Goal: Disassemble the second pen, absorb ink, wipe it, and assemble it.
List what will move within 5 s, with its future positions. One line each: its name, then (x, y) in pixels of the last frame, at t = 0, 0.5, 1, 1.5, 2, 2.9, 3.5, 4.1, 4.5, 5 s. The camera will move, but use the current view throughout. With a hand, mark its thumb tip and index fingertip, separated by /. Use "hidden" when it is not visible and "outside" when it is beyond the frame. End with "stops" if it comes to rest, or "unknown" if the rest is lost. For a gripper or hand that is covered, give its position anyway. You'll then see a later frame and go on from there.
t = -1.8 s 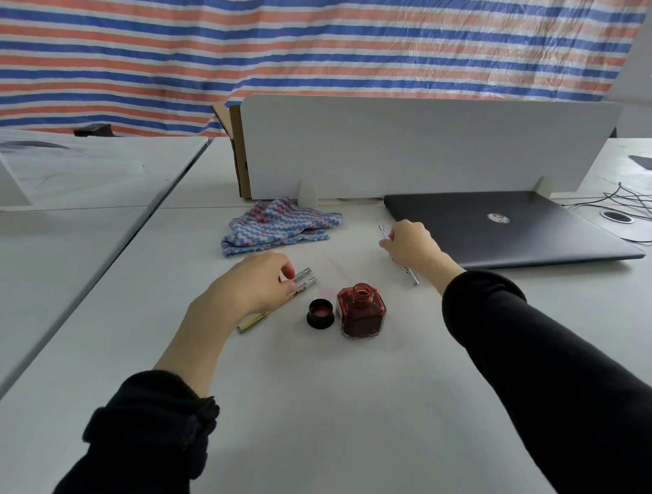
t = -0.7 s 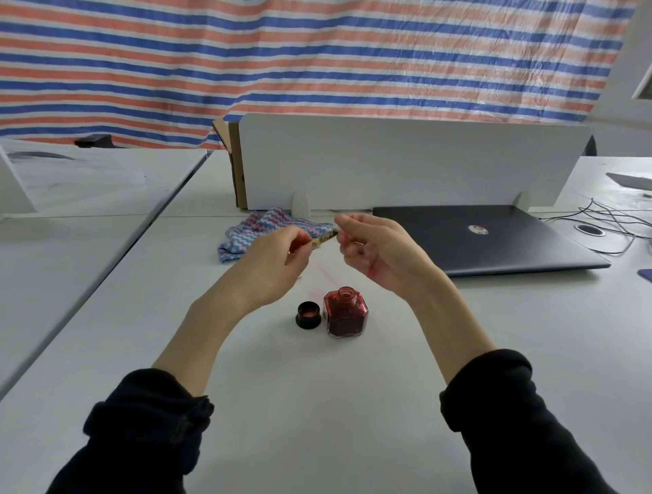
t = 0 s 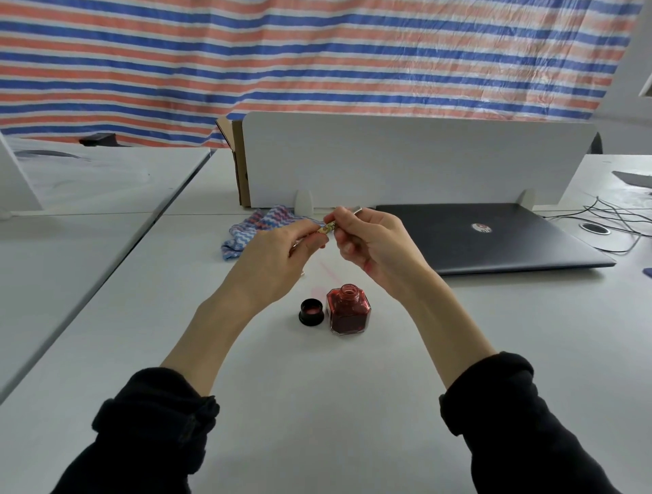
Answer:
yellow fountain pen (barrel): (336, 223) (346, 213) (344, 215) (339, 214) (340, 214) (343, 213) (343, 212) (410, 214) (381, 232) (387, 228)
pen nib section with black ink converter: hidden (311, 235) (310, 232) (309, 229) (308, 232) (312, 231) (310, 230) (329, 229) (346, 239) (359, 258)
left hand: (327, 227)/(331, 221) (330, 239)/(308, 227) (314, 228)/(316, 236) (316, 229)/(302, 225) (322, 237)/(309, 227) (317, 229)/(301, 217) (319, 232)/(306, 224) (308, 239)/(301, 239) (339, 250)/(335, 249) (364, 261)/(361, 258)
right hand: (334, 210)/(324, 224) (356, 187)/(350, 208) (353, 187)/(345, 209) (354, 190)/(340, 207) (354, 188)/(340, 207) (357, 186)/(343, 206) (360, 186)/(344, 206) (420, 179)/(405, 188) (359, 209)/(349, 224) (360, 231)/(360, 239)

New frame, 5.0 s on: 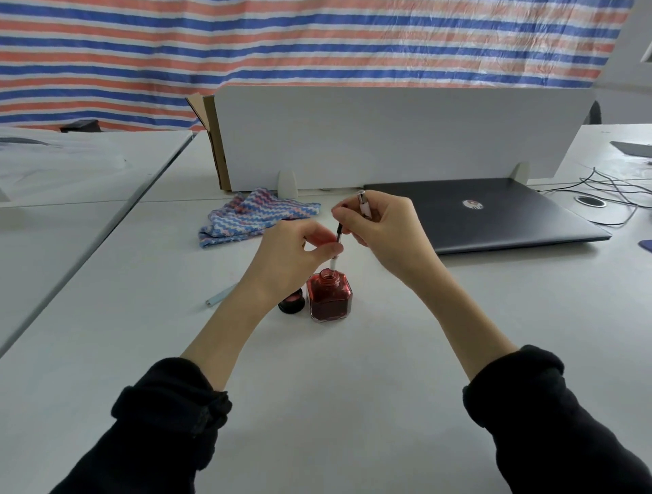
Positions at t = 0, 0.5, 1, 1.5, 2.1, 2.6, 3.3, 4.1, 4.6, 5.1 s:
yellow fountain pen (barrel): (365, 207) (363, 224) (360, 232) (355, 236) (357, 234) (358, 231) (360, 227) (358, 223) (357, 224) (366, 217)
pen nib section with black ink converter: (337, 240) (337, 250) (337, 255) (337, 255) (336, 254) (336, 254) (335, 251) (337, 245) (335, 246) (342, 240)
left hand: (342, 243)/(340, 240) (338, 252)/(338, 247) (336, 257)/(337, 252) (337, 259)/(336, 253) (335, 258)/(336, 252) (334, 257)/(335, 250) (335, 258)/(338, 252) (334, 248)/(337, 243) (329, 289)/(321, 258) (331, 290)/(326, 266)
right hand: (336, 210)/(337, 220) (334, 227)/(342, 237) (330, 244)/(375, 247) (333, 243)/(367, 255) (336, 229)/(353, 254) (335, 231)/(364, 252) (331, 229)/(347, 240) (335, 220)/(340, 235) (332, 222)/(341, 235) (342, 213)/(348, 226)

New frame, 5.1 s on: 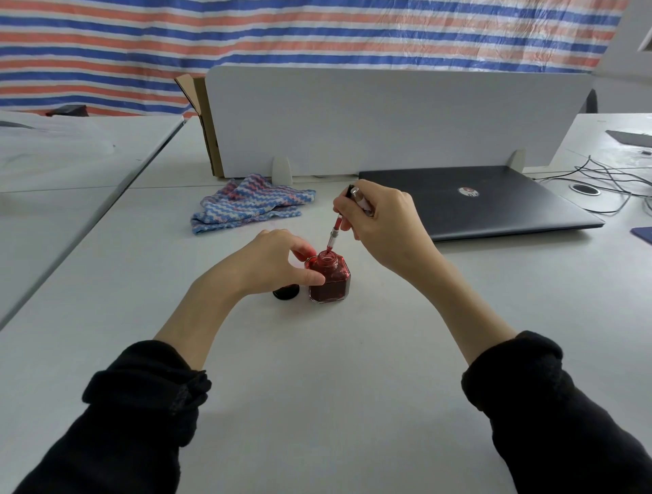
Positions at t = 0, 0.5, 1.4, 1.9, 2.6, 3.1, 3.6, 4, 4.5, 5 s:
yellow fountain pen (barrel): (362, 202) (357, 207) (385, 184) (337, 212) (294, 196) (286, 203) (284, 205) (287, 207) stops
pen nib section with black ink converter: (337, 225) (333, 230) (338, 208) (299, 197) (270, 208) (269, 212) (270, 212) stops
blue and red zigzag cloth: (250, 203) (250, 203) (250, 203) (250, 203) (251, 189) (254, 189) stops
left hand: (326, 276)/(321, 253) (327, 276)/(322, 252) (321, 258)/(316, 245) (239, 208)/(236, 199) (246, 192)/(246, 191) (256, 208)/(261, 206) stops
right hand: (337, 197)/(343, 211) (333, 197)/(329, 216) (358, 171)/(349, 190) (317, 198)/(312, 199) (281, 205)/(278, 211) (280, 208)/(279, 211) (275, 206)/(279, 211) (274, 210)/(283, 207) (275, 209)/(285, 208) (278, 209)/(288, 209)

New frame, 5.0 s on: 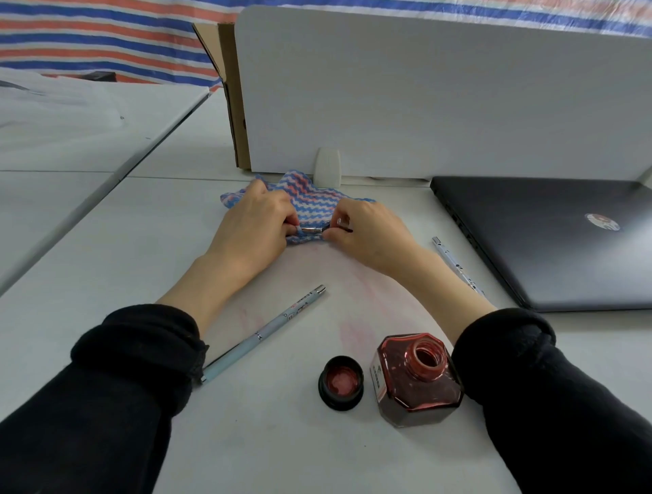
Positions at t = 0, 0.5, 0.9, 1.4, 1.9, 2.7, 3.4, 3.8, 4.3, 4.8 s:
yellow fountain pen (barrel): (342, 223) (348, 220) (374, 215) (423, 224) (503, 231) (374, 234) (341, 215) (345, 205) (336, 217) (357, 228)
pen nib section with black ink converter: (318, 230) (319, 226) (343, 220) (364, 236) (374, 230) (300, 209) (285, 144) (272, 95) (250, 121) (247, 116)
yellow pen cap: hidden hidden hidden hidden hidden (193, 203) (229, 266) (242, 287) (221, 294) (214, 300)
left hand: (295, 219)/(297, 218) (295, 222)/(295, 221) (294, 222)/(279, 221) (355, 227)/(344, 209) (337, 221)/(323, 207) (331, 209)/(319, 191) (295, 156)/(315, 124) (299, 121)/(317, 156) (301, 110)/(321, 159) (304, 115)/(328, 144)
right hand: (324, 226)/(337, 226) (331, 219)/(340, 217) (349, 217)/(355, 214) (358, 238)/(372, 235) (557, 188)/(530, 212) (392, 229)/(379, 219) (339, 208)/(329, 254) (333, 208)/(351, 258) (335, 214)/(340, 270) (314, 226)/(358, 250)

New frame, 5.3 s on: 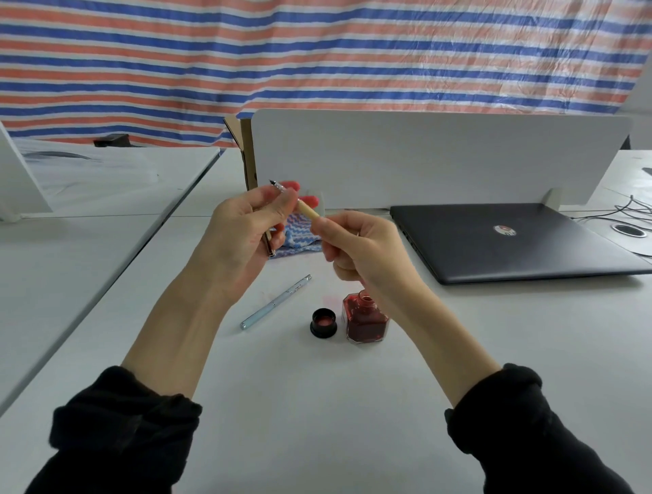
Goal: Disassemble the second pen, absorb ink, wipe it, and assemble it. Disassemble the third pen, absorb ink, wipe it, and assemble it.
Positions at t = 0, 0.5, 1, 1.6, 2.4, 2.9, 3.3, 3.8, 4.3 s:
yellow fountain pen (barrel): (313, 215) (365, 207) (346, 220) (331, 232) (333, 228) (372, 211) (395, 267) (403, 279) hidden
pen nib section with black ink converter: (281, 188) (326, 218) (307, 240) hidden hidden hidden hidden hidden hidden
yellow pen cap: (269, 243) (279, 248) (287, 252) (289, 243) (294, 239) (347, 240) (405, 286) (415, 290) hidden
light blue fountain pen: (276, 301) (276, 301) (276, 301) (276, 301) (276, 301) (276, 301) (276, 301) (293, 283) (325, 237)
left hand: (295, 195)/(309, 195) (296, 232)/(284, 217) (315, 255)/(310, 241) (319, 245)/(312, 223) (319, 226)/(317, 227) (310, 242)/(309, 231) (289, 294)/(279, 276) (281, 287)/(278, 291) (318, 238)/(315, 254)
right hand: (313, 221)/(312, 236) (366, 197)/(373, 205) (352, 200)/(341, 219) (336, 223)/(334, 229) (351, 203)/(356, 234) (379, 187)/(369, 204) (376, 243)/(389, 257) (376, 240)/(387, 249) (335, 210)/(336, 230)

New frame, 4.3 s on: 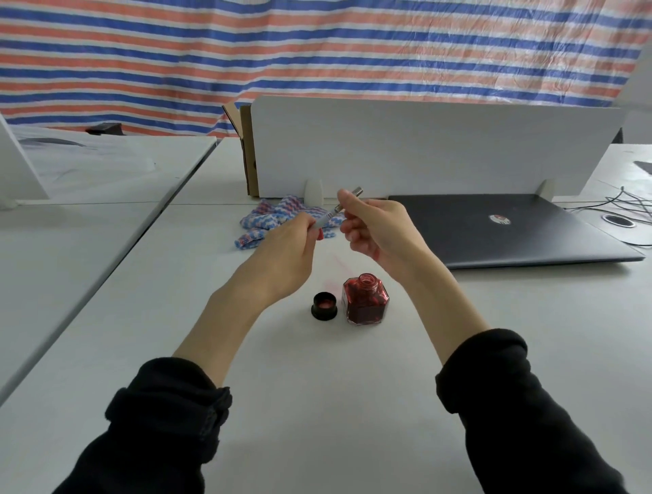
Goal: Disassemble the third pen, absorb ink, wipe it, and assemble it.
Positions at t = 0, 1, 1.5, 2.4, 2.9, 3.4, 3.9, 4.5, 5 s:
light blue fountain pen: (332, 213) (354, 214) (355, 222) (347, 220) (347, 218) (355, 215) (347, 219) (357, 215) (358, 214)
left hand: (320, 222)/(317, 238) (297, 256)/(308, 240) (286, 287)/(282, 289) (326, 235)/(312, 239) (324, 228)/(317, 247) (315, 211)/(307, 232) (320, 229)/(325, 241) (337, 231)/(330, 218) (339, 236)/(332, 238)
right hand: (336, 195)/(337, 215) (362, 189)/(357, 207) (363, 201)/(358, 214) (348, 193)/(345, 215) (345, 189)/(340, 210) (355, 184)/(346, 205) (351, 188)/(340, 208) (353, 188)/(341, 205) (353, 188)/(336, 200)

